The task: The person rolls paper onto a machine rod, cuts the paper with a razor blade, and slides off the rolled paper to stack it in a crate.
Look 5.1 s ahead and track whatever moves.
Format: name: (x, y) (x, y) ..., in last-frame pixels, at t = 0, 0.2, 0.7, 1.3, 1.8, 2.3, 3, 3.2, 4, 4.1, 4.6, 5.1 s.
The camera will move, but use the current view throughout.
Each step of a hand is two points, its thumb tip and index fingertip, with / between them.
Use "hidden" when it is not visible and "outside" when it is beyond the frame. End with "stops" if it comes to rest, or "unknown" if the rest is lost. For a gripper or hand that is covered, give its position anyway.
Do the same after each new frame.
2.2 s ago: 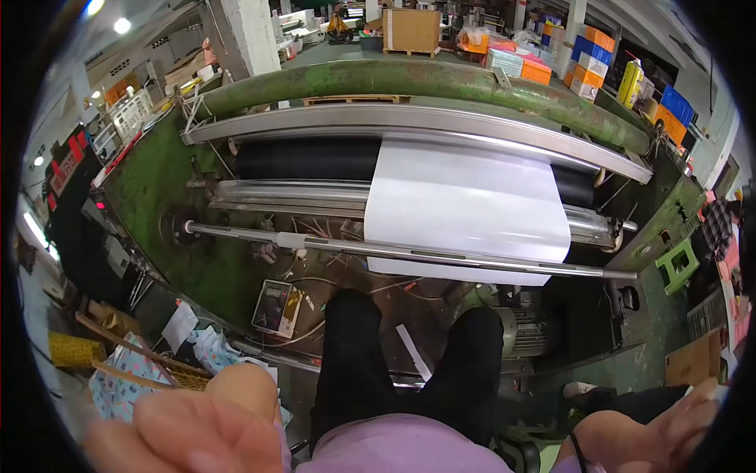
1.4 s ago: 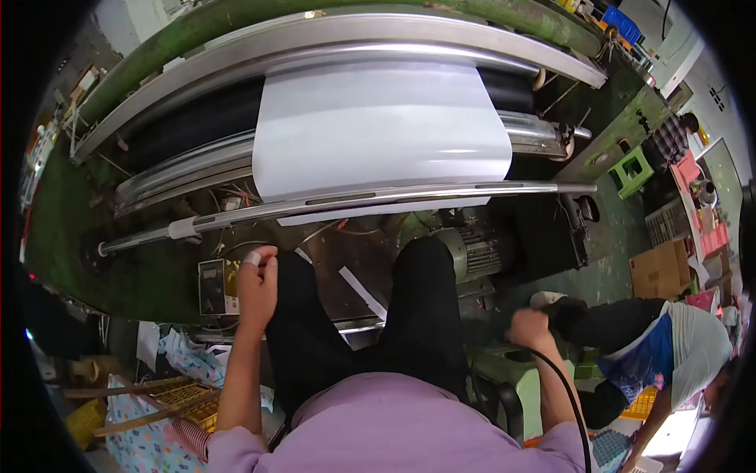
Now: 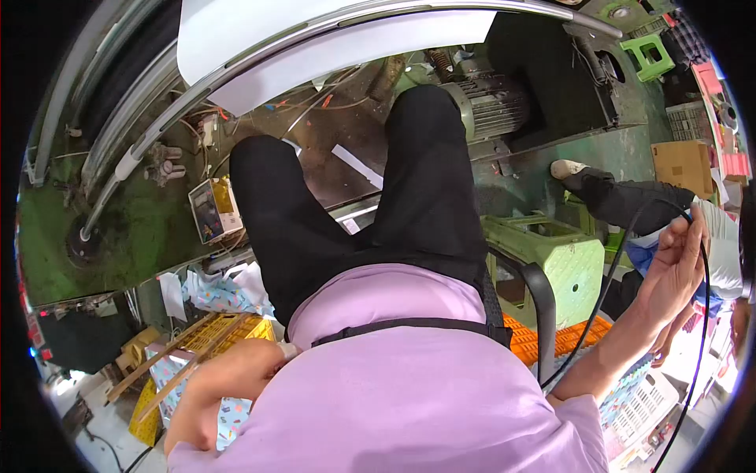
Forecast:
left hand: (294, 387)/(302, 368) (310, 363)/(306, 351) (302, 289)/(299, 286) (295, 270)/(316, 287) (293, 338)/(292, 337) (291, 317)/(296, 307) (303, 292)/(303, 284) (301, 282)/(304, 283) (283, 247)/(287, 273) (282, 246)/(285, 271) (277, 243)/(286, 263) (284, 246)/(293, 262)
right hand: (700, 233)/(691, 203) (635, 208)/(608, 198) (433, 328)/(426, 312) (376, 288)/(373, 272) (353, 287)/(346, 267) (315, 299)/(312, 282) (303, 288)/(310, 274) (314, 291)/(319, 274) (312, 286)/(316, 272) (307, 286)/(310, 271) (308, 285)/(310, 272) (299, 270)/(301, 249)

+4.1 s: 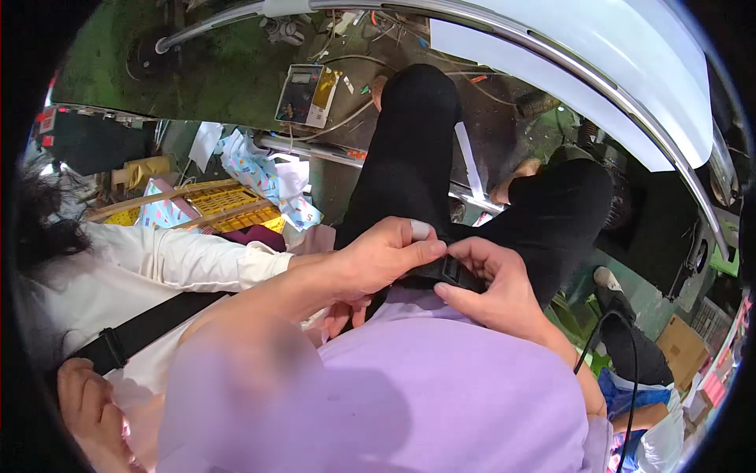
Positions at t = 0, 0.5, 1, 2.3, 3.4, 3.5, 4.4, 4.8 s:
left hand: (447, 242)/(430, 264) (443, 235)/(437, 259) (444, 240)/(442, 260) (313, 168)/(324, 178) (302, 208)/(310, 218) (304, 209)/(309, 220) (345, 253)/(357, 221) (362, 263)/(404, 211)
right hand: (440, 290)/(442, 270) (442, 290)/(441, 272) (450, 277)/(454, 251) (418, 283)/(424, 259) (423, 283)/(424, 256) (426, 284)/(426, 256) (411, 298)/(411, 272) (429, 300)/(431, 273)

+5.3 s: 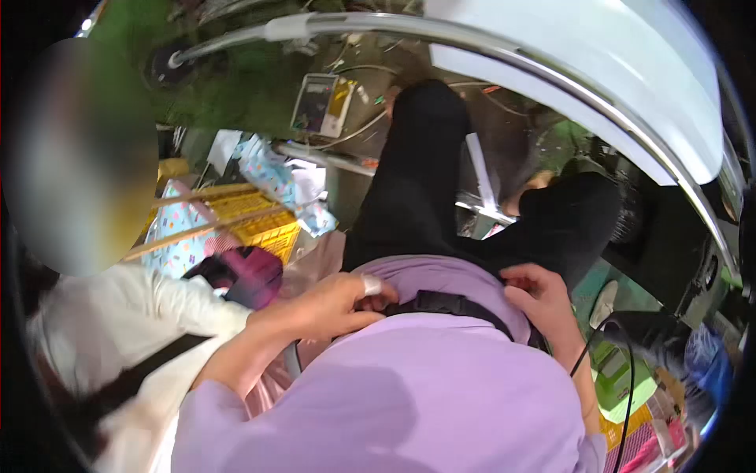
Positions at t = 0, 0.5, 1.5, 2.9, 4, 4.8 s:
blue patterned wrapping paper with white back: (614, 59) (614, 59) (614, 59) (614, 59) (604, 36) (646, 56)
left hand: (383, 319)/(391, 302) (401, 94)/(393, 78) (445, 159)/(445, 163) outside (424, 33)/(411, 24) (390, 14)/(404, 25)
right hand: (504, 295)/(503, 279) (676, 256)/(686, 246) outside/(540, 472) outside (678, 185)/(677, 172) unknown

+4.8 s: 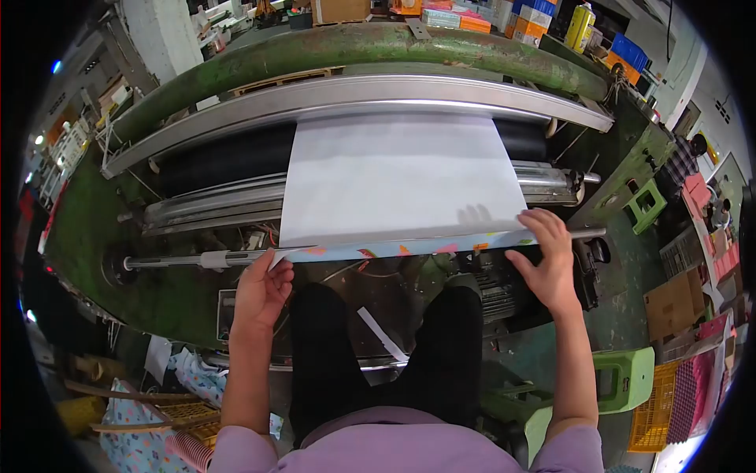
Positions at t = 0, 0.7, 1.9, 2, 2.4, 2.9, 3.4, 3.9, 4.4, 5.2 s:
blue patterned wrapping paper with white back: (399, 201) (393, 225) (406, 242) (412, 242) (411, 241) (407, 246) (410, 249) (418, 247) (422, 248) (409, 245)
left hand: (267, 250)/(275, 255) (404, 270)/(406, 244) (388, 268)/(375, 245) (403, 258)/(385, 237) (398, 260)/(379, 239) (401, 248)/(381, 237) (389, 227)/(378, 226) (375, 221)/(358, 194) (370, 213)/(353, 177) (346, 296)/(345, 285)
right hand: (519, 241)/(527, 222) (493, 221)/(494, 217) (456, 224)/(464, 231) (457, 223)/(465, 230) (457, 235)/(472, 233) (440, 236)/(456, 235) (444, 226)/(454, 229) (414, 216)/(422, 187) (443, 232)/(460, 200) (416, 42)/(431, 58)

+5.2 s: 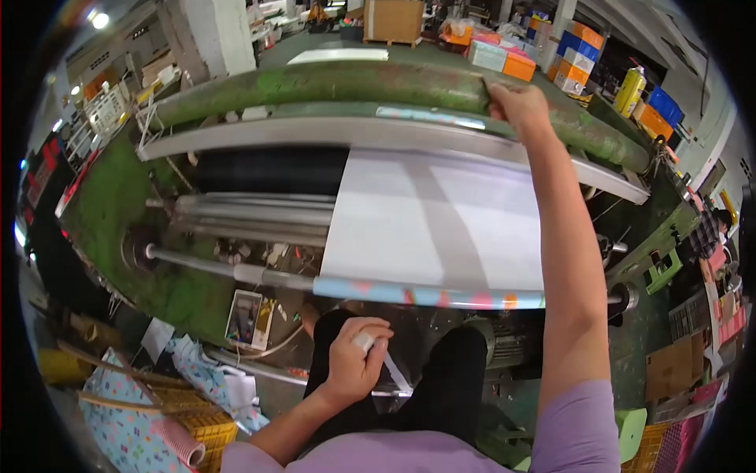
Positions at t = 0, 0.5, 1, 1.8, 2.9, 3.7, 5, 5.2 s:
blue patterned wrapping paper with white back: (443, 296) (443, 296) (443, 296) (434, 291) (435, 300) (497, 300) (662, 317) (659, 350)
razor blade: (490, 85) (441, 354) (463, 365) (473, 301) hidden (549, 142) hidden hidden
left hand: (386, 340)/(386, 330) (425, 348)/(429, 353) (377, 353)/(374, 353) (402, 331)/(395, 308) (391, 300)/(395, 284) (470, 312)/(468, 296) (591, 368)/(606, 354) (611, 367)/(617, 350)
right hand: (487, 96)/(498, 115) (442, 366)/(444, 366) (463, 372)/(463, 373) (483, 308)/(485, 311) (350, 237)/(347, 234) (555, 151)/(558, 152) (668, 310)/(662, 310) (666, 345)/(660, 345)

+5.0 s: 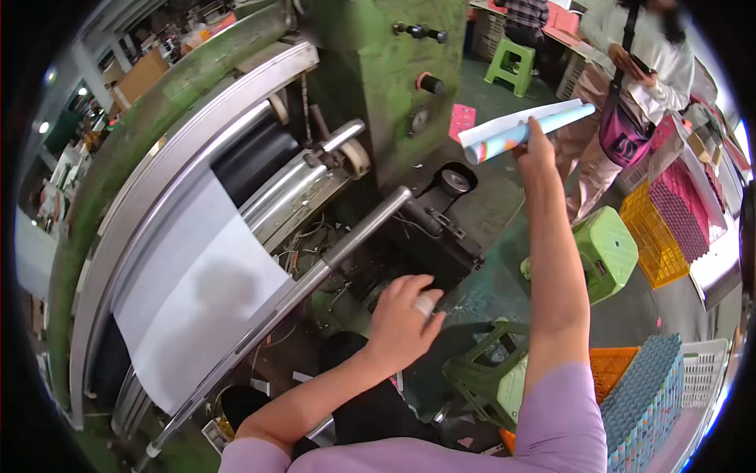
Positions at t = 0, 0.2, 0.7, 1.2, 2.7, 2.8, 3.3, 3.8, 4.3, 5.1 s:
blue patterned wrapping paper with white back: (528, 130) (553, 183) (613, 386) (638, 461) outside outside outside outside hidden hidden
white-backed wrapping paper feed sheet: (195, 290) (195, 290) (195, 290) (195, 290) (195, 290) (195, 290) (195, 290) (195, 290) (203, 300) (166, 346)
left hand: (433, 316)/(439, 285) (466, 291)/(461, 258) (541, 405)/(546, 386) (645, 444)/(661, 431) (583, 458)/(584, 450) (586, 463)/(588, 455) outside/(594, 456) (548, 423)/(556, 399) (196, 394)/(189, 393) (159, 437)/(166, 434)
right hand: (526, 118)/(519, 124) (558, 171)/(548, 176) (609, 371)/(596, 368) (604, 450)/(628, 436) outside outside/(614, 471) outside outside (327, 288)/(324, 268) (205, 375)/(204, 365)

